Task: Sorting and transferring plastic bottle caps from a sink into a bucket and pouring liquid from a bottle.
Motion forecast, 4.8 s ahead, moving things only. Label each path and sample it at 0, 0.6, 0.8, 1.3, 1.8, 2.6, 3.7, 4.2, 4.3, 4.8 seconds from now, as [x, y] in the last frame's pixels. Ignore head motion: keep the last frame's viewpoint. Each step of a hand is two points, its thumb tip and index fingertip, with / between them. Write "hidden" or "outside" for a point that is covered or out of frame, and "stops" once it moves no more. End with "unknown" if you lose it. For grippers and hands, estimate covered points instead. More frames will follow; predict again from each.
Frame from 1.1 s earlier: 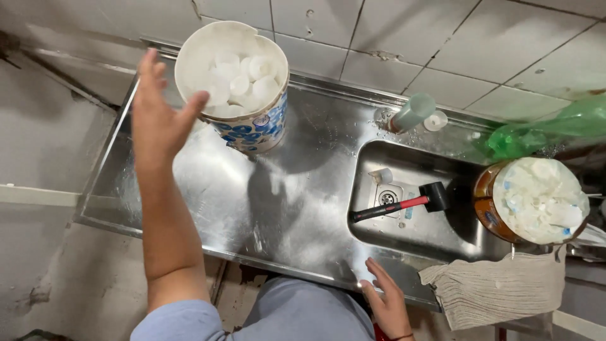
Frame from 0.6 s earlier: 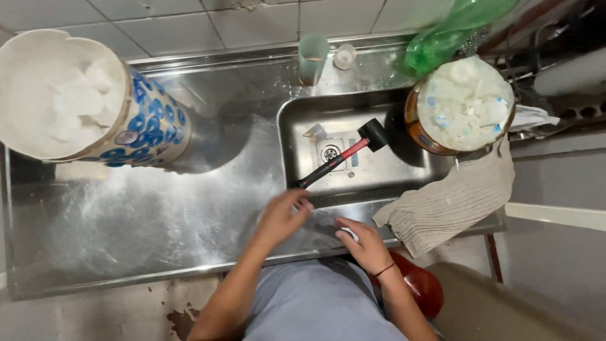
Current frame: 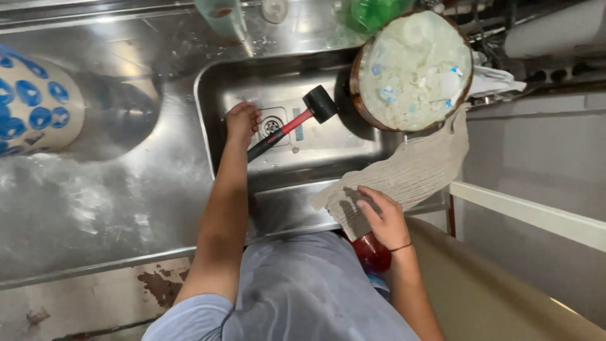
small translucent white plastic cup: [262, 131] [282, 162] [288, 160] [299, 150] [296, 145] [236, 102] stops
small light blue cap: [377, 70] [377, 65] [379, 67] [321, 162] [359, 179] [396, 134] hidden hidden hidden hidden
green plastic bottle: [379, 11] [379, 11] [379, 11] [379, 11] [379, 11] [379, 11] [379, 11] [379, 11] [379, 11] outside
left hand: [256, 104]/[252, 102] [268, 158]/[291, 166] [275, 152]/[298, 161] [289, 140]/[310, 153] [305, 155]/[278, 138] [302, 199]/[300, 189] [173, 297]/[175, 290] unknown
right hand: [361, 201]/[359, 186] [389, 74]/[381, 61] [384, 73]/[381, 60] [323, 168]/[324, 154] [362, 179]/[357, 173] [394, 137]/[398, 127] [199, 224]/[217, 221] [155, 240]/[156, 233] [182, 220]/[181, 212] outside

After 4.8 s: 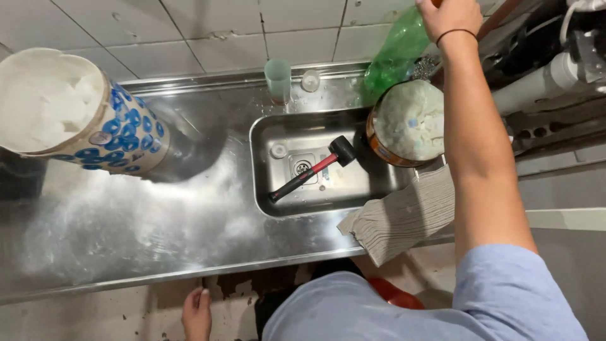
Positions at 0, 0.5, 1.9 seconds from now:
green plastic bottle: [398, 52] [345, 107] outside
orange bottle cap: hidden [389, 77] [315, 190]
left hand: [207, 293]/[204, 291] [322, 189]/[289, 155] outside
right hand: [419, 2]/outside [363, 94]/[381, 67] [313, 201]/[308, 183]

